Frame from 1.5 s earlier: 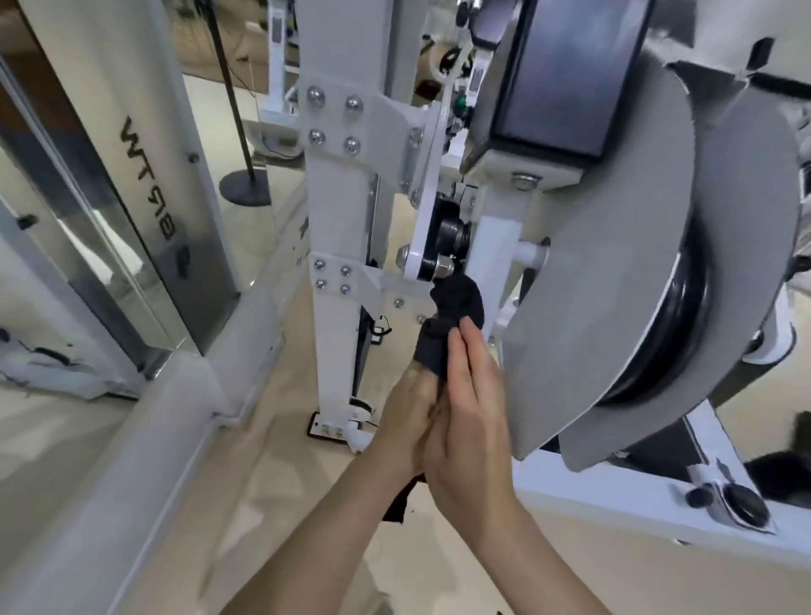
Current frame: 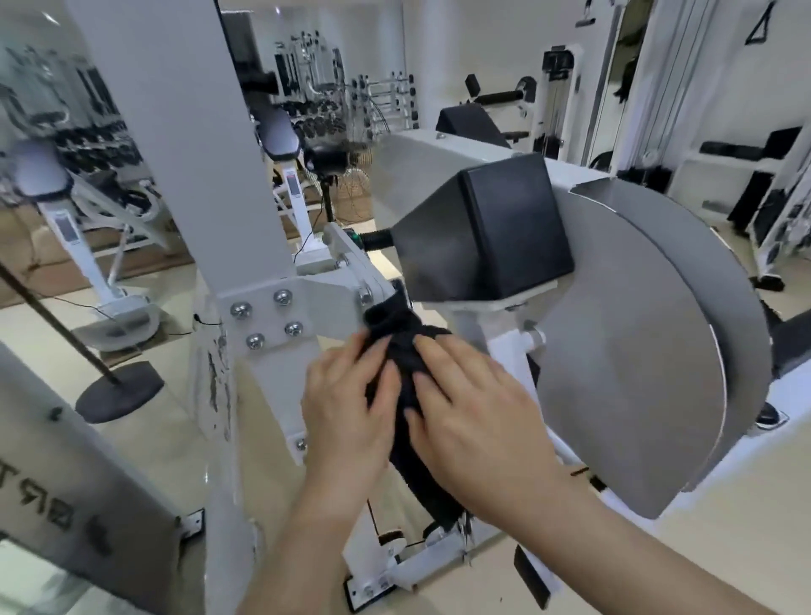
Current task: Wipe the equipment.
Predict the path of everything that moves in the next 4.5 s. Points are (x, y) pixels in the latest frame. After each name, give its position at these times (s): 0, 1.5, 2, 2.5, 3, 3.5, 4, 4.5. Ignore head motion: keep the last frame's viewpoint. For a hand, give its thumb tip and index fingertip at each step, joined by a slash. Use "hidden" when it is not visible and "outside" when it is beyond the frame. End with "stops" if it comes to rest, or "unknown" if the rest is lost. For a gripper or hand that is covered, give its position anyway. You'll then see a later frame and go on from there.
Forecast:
black cloth: (403, 361) (375, 298) (393, 335) (370, 309) (239, 265) outside outside outside
right hand: (425, 393)/(417, 367) (391, 339)/(375, 291) (408, 398)/(380, 365) (365, 364)/(359, 321) (237, 280)/(264, 227) outside outside outside

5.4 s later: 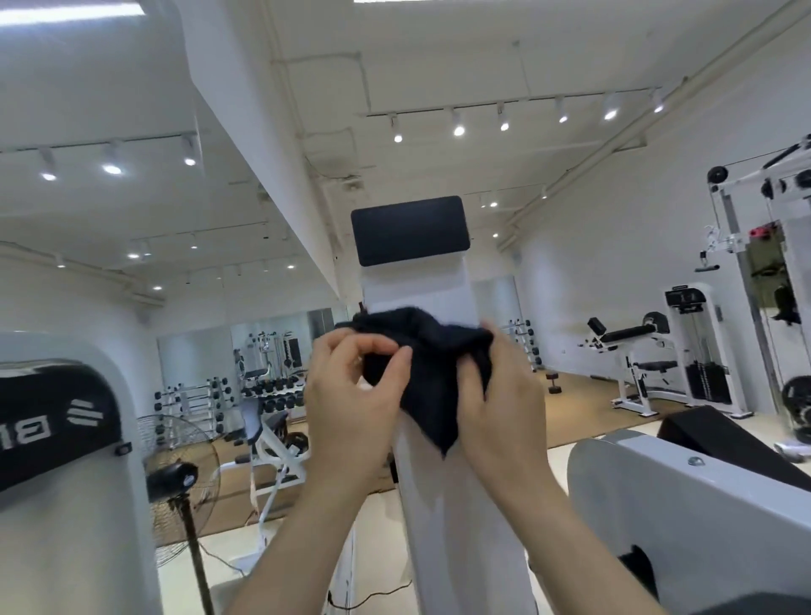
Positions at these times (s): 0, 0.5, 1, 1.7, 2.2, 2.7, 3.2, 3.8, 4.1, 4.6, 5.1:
black cloth: (428, 361) (402, 318) (403, 376) (351, 336) (372, 341) (402, 217) (353, 242) (361, 233) (379, 224) (361, 344) (408, 451)
left hand: (403, 350)/(399, 351) (357, 292)/(352, 246) (384, 365)/(356, 309) (333, 318)/(320, 285) (340, 341)/(318, 285) (345, 225)/(346, 235) (352, 206)/(385, 214) (354, 211)/(378, 234) (352, 235)/(353, 197) (329, 313)/(359, 305) (412, 421)/(362, 375)
right hand: (469, 353)/(475, 322) (446, 328)/(443, 271) (423, 387)/(425, 326) (382, 364)/(365, 312) (414, 331)/(404, 302) (385, 196)/(400, 220) (389, 219)/(396, 233) (417, 215)/(399, 240) (405, 216)/(393, 209) (366, 342)/(350, 325) (425, 346)/(475, 291)

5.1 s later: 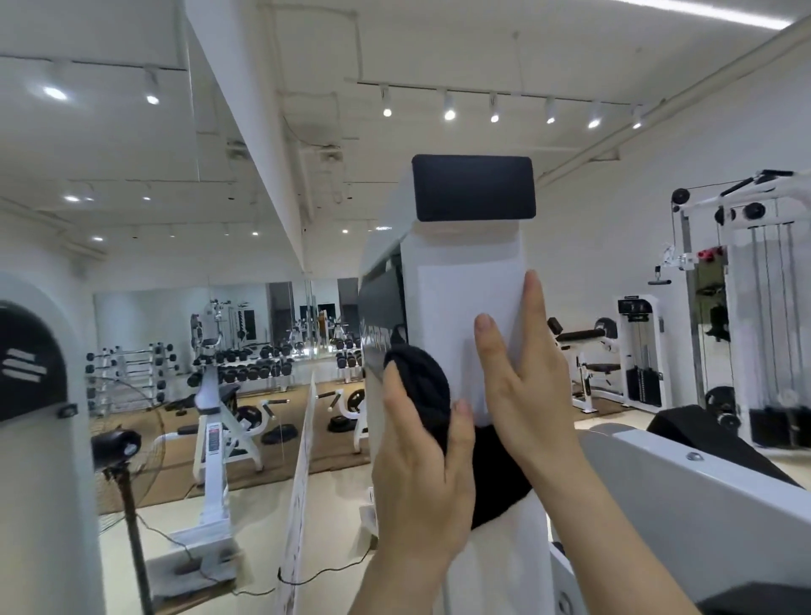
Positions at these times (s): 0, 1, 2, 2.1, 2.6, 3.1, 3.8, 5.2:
black cloth: (459, 431) (400, 403) (401, 415) (394, 437) (402, 479) (404, 502) outside (529, 355)
left hand: (465, 399)/(406, 345) (383, 345)/(386, 343) (392, 405)/(379, 370) (386, 445)/(366, 400) (397, 468)/(407, 458) (405, 488)/(409, 465) outside (532, 379)/(531, 335)
right hand: (481, 318)/(528, 266) (480, 339)/(479, 335) (483, 336)/(491, 327) (479, 339)/(494, 328) (450, 432)/(477, 373) (416, 454)/(447, 389) (414, 463)/(439, 394) (528, 374)/(537, 331)

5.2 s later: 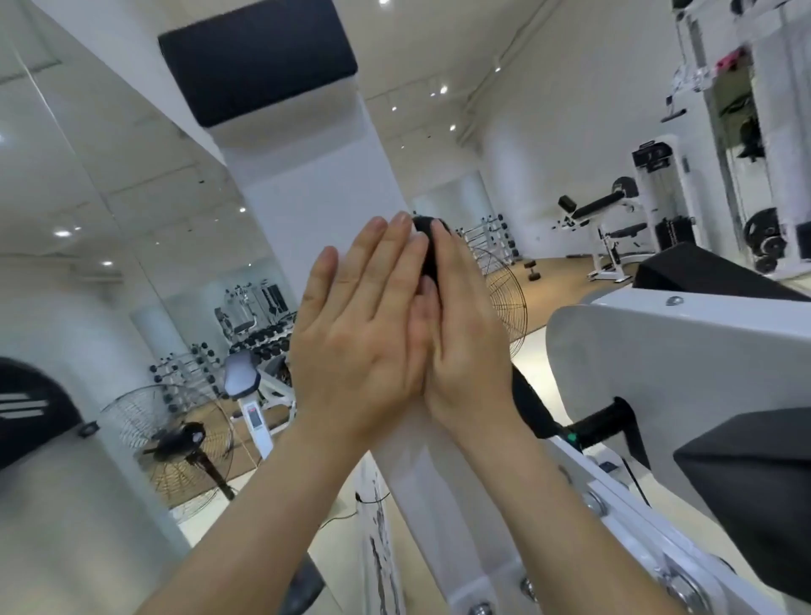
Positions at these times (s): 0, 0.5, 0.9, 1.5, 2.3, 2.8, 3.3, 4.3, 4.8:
black cloth: (428, 251) (505, 454) (531, 550) outside (525, 601) (456, 548) (409, 511) outside outside
left hand: (416, 279)/(414, 227) (420, 427)/(438, 389) outside/(494, 563) outside outside/(426, 569) unknown
right hand: (427, 274)/(435, 220) (420, 509)/(458, 437) outside/(516, 585) outside outside unknown

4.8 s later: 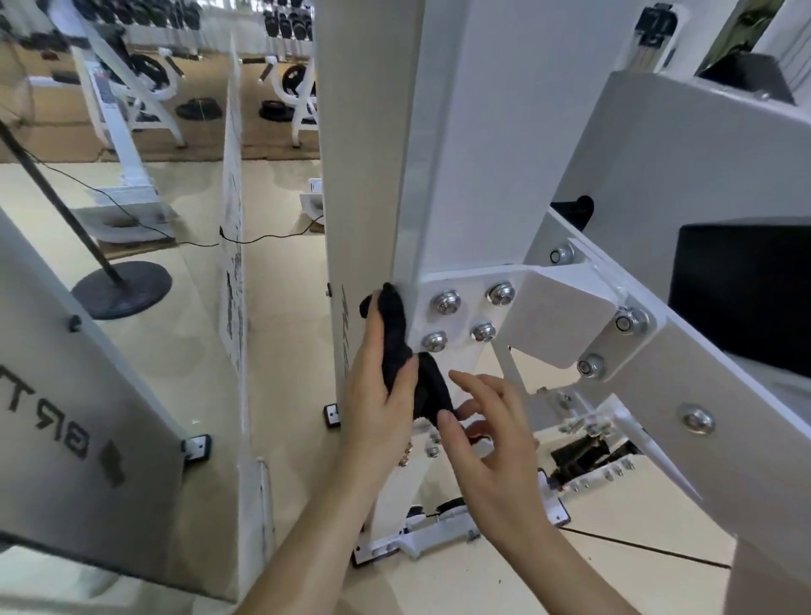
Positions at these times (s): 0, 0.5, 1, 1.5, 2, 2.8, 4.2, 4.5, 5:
black cloth: (405, 361) (388, 392) (427, 386) (437, 380) (498, 448) (572, 248) (578, 287) (696, 368) (773, 455)
left hand: (409, 348)/(377, 284) (406, 400)/(381, 355) (408, 401)/(398, 381) (410, 401)/(411, 391) (465, 459)/(479, 434) (539, 338)/(552, 268) (557, 293)/(565, 272) (699, 372)/(690, 369) (717, 464)/(757, 391)
right hand: (442, 410)/(445, 371) (401, 443)/(405, 424) (418, 402)/(435, 370) (427, 398)/(451, 360) (520, 469)/(526, 428) (570, 235)/(582, 211) (593, 262)/(587, 250) (748, 404)/(723, 365) outside

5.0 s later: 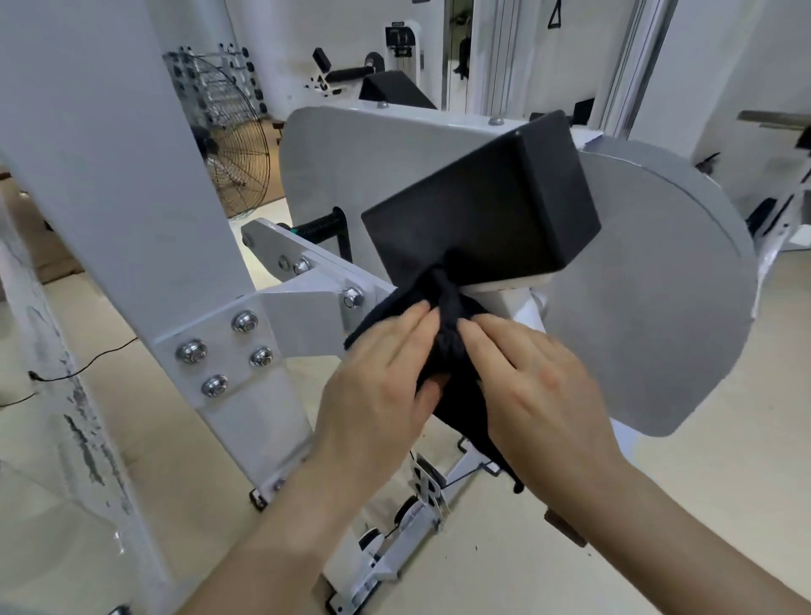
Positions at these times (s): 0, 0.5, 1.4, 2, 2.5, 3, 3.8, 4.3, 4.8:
black cloth: (446, 349) (521, 387) (468, 378) (509, 344) (488, 336) (308, 465) (278, 472) (308, 465) (290, 483)
left hand: (428, 371)/(429, 310) (503, 432)/(525, 384) (460, 390)/(469, 358) (483, 448)/(465, 418) (439, 447)/(432, 414) (289, 473)/(285, 468) (287, 496)/(239, 458) (293, 503)/(259, 497) (292, 509)/(271, 494)
right hand: (494, 359)/(472, 322) (580, 439)/(548, 410) (509, 399)/(471, 371) (476, 416)/(489, 430) (451, 408)/(461, 421) (319, 450)/(308, 437) (280, 482)/(271, 468) (306, 473)/(292, 465) (269, 508)/(257, 501)

